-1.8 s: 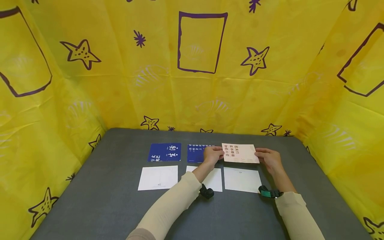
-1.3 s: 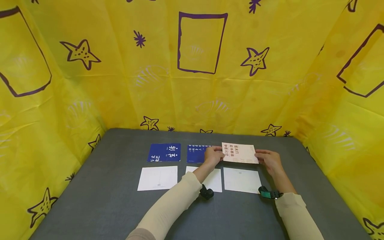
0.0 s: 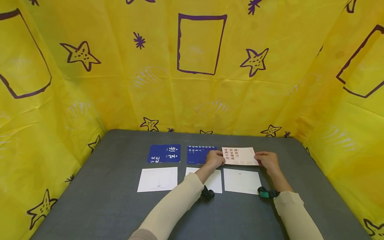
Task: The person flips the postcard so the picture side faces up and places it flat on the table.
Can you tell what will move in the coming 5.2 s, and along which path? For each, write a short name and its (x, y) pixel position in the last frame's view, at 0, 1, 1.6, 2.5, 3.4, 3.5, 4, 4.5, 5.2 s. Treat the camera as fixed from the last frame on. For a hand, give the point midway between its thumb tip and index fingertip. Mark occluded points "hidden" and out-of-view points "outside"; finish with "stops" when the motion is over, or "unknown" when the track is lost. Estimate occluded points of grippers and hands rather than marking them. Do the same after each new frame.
left hand: (223, 159) (225, 161) (209, 163) (165, 163) (136, 175) (136, 176) stops
right hand: (254, 156) (249, 159) (232, 160) (199, 162) (176, 173) (174, 174) (172, 177) stops

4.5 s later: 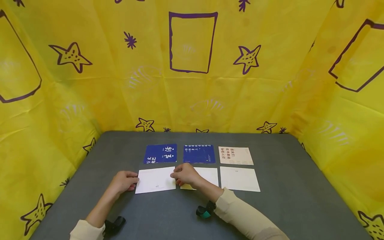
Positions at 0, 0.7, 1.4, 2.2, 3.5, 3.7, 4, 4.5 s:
postcard with white back and pink front with large red characters: (156, 180) (156, 178) (155, 178) (155, 177) (157, 168) stops
left hand: (134, 180) (134, 179) (134, 177) (135, 178) (134, 169) stops
right hand: (168, 178) (169, 179) (170, 178) (171, 176) (172, 166) stops

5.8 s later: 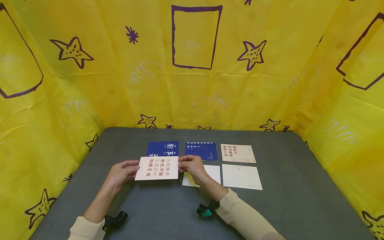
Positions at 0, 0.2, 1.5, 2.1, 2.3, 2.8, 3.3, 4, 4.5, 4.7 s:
postcard with white back and pink front with large red characters: (158, 168) (157, 169) (158, 172) (159, 177) stops
left hand: (136, 165) (136, 166) (137, 172) (137, 179) (137, 178) (135, 173) (147, 168) (173, 169) (182, 171) (183, 172)
right hand: (175, 164) (175, 165) (174, 172) (174, 176) (173, 176) (174, 174) (185, 172) (209, 170) (215, 175) (216, 175)

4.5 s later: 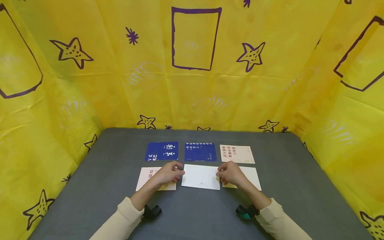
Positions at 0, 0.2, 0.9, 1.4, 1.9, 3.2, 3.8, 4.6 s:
white postcard: (201, 177) (201, 177) (201, 177) (201, 176) (199, 177) (199, 172) (199, 171) (200, 168)
right hand: (215, 176) (215, 175) (216, 175) (216, 175) (215, 175) (215, 171) (216, 169) (216, 165)

